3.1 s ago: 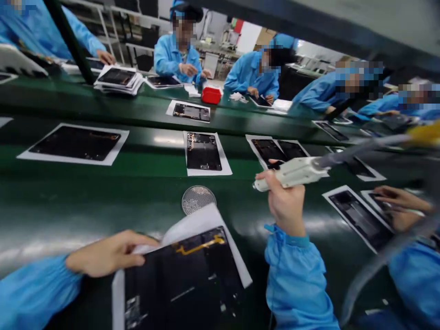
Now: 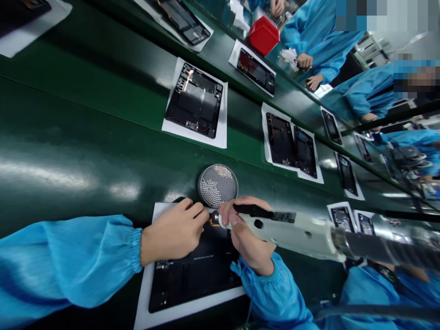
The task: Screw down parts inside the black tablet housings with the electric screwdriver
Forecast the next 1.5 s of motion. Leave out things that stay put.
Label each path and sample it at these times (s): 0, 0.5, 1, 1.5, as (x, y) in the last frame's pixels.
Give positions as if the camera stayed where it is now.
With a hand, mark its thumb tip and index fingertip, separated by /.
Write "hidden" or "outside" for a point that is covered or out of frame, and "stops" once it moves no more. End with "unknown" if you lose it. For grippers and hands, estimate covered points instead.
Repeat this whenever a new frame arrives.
white electric screwdriver: (289, 233) (277, 235) (288, 180) (273, 173)
left hand: (203, 226)/(197, 229) (202, 228)/(195, 227) (201, 230)/(205, 219) (201, 231)/(205, 218)
right hand: (230, 215)/(238, 204) (222, 215)/(227, 209) (238, 169)/(249, 158) (229, 167)/(239, 159)

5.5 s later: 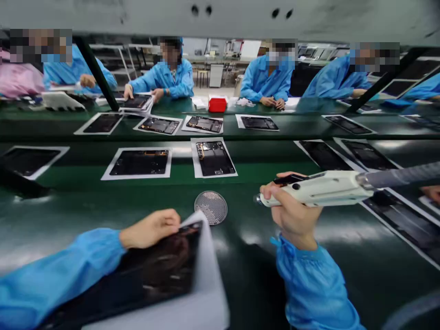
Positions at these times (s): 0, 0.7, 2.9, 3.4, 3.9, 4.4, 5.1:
white electric screwdriver: (320, 189) (239, 183) (297, 231) (314, 213) (289, 182) (295, 183) (333, 205)
black tablet housing on white sheet: (144, 275) (214, 273) (281, 275) stops
left hand: (191, 230)/(184, 235) (199, 247)/(206, 251) (253, 258)/(246, 256) (261, 254)/(256, 252) (270, 255)/(264, 250) (278, 256)/(272, 249) (277, 252)/(273, 252)
right hand: (271, 187)/(282, 178) (217, 188)/(219, 182) (258, 232)/(260, 226) (274, 216)/(276, 206) (262, 190)/(265, 182) (266, 190)/(269, 184) (294, 210)/(296, 200)

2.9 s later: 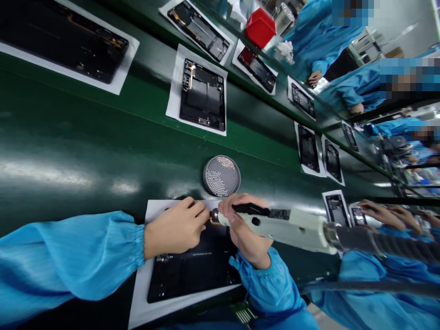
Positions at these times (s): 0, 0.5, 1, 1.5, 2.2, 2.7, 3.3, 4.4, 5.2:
white electric screwdriver: (283, 227) (324, 216) (296, 162) (298, 165) (348, 210) (319, 226) (317, 230) hidden (346, 179)
black tablet housing on white sheet: (195, 261) (195, 261) (195, 261) (195, 261) (195, 261) (195, 261) (195, 261) (218, 113) (192, 97)
black tablet housing on white sheet: (203, 95) (203, 95) (203, 95) (203, 95) (203, 95) (203, 95) (203, 95) (203, 95) (143, 58)
left hand: (206, 227)/(199, 224) (217, 227)/(211, 221) (225, 227)/(220, 220) (232, 229)/(228, 220) (232, 225)/(227, 222) (233, 225)/(226, 225) (234, 224)/(226, 227) (227, 73)/(224, 64) (124, 27)/(105, 2)
right hand: (228, 211)/(234, 207) (258, 199)/(270, 189) (253, 160)/(262, 151) (257, 162)/(263, 155) (283, 197)/(296, 187) (262, 216)/(271, 205) (258, 218)/(265, 212) unknown

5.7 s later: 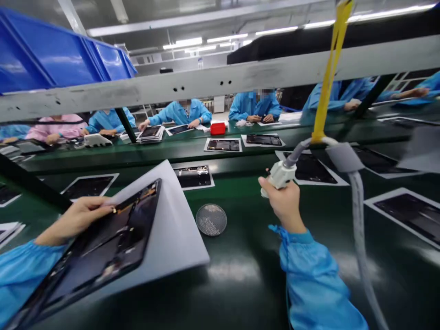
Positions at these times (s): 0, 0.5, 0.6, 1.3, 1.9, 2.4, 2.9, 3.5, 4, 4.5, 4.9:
white electric screwdriver: (280, 176) (277, 181) (275, 186) (219, 195) (217, 196) (237, 216) (239, 214) (241, 214) (242, 216) (241, 224) (230, 222)
black tablet housing on white sheet: (100, 247) (219, 299) (218, 297) (209, 290) stops
left hand: (122, 211)/(125, 221) (210, 257)/(214, 263) (204, 256)/(212, 254) (208, 260)/(210, 266) (209, 258)/(210, 265) (202, 252)/(207, 258) (205, 250)/(209, 253) (205, 251)/(208, 253) (211, 252)/(214, 255) (218, 269)/(219, 259) (221, 280)/(219, 259)
right hand: (259, 179)/(265, 177) (256, 183)/(259, 182) (252, 186)/(258, 182) (205, 203)/(207, 194) (206, 203)/(207, 197) (218, 223)/(217, 214) (218, 221)/(218, 213) (219, 221)/(220, 213) (219, 224)/(220, 214) (218, 232)/(218, 223) (213, 232)/(213, 224)

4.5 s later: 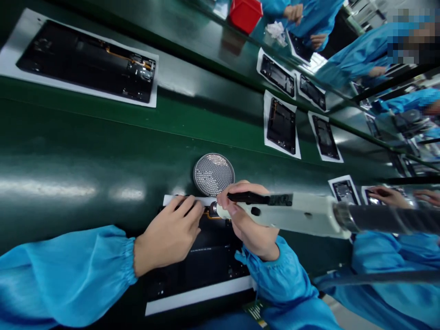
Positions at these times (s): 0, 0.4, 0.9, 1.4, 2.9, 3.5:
white electric screwdriver: (289, 214) (273, 208) (269, 211) (262, 209) (253, 147) (298, 189)
left hand: (202, 226)/(201, 212) (202, 235)/(200, 211) (202, 235)/(200, 212) (201, 236)/(199, 211) (205, 238)/(205, 214) (205, 238)/(203, 209)
right hand: (228, 204)/(233, 193) (220, 201)/(221, 190) (215, 202)/(218, 192) (213, 203)/(214, 191) (210, 148)/(215, 139) (228, 181)/(234, 168)

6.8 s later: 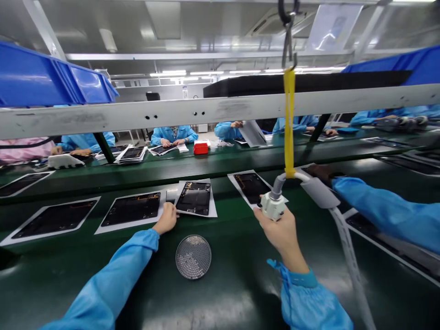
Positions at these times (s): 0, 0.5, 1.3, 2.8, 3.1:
white electric screwdriver: (274, 204) (294, 206) (250, 218) (209, 231) (221, 258)
black tablet housing on white sheet: (195, 198) (195, 227) outside outside outside
right hand: (255, 207)/(258, 202) (272, 209)/(276, 201) (225, 223)/(230, 213) (196, 242)/(193, 232) (197, 270)/(196, 258)

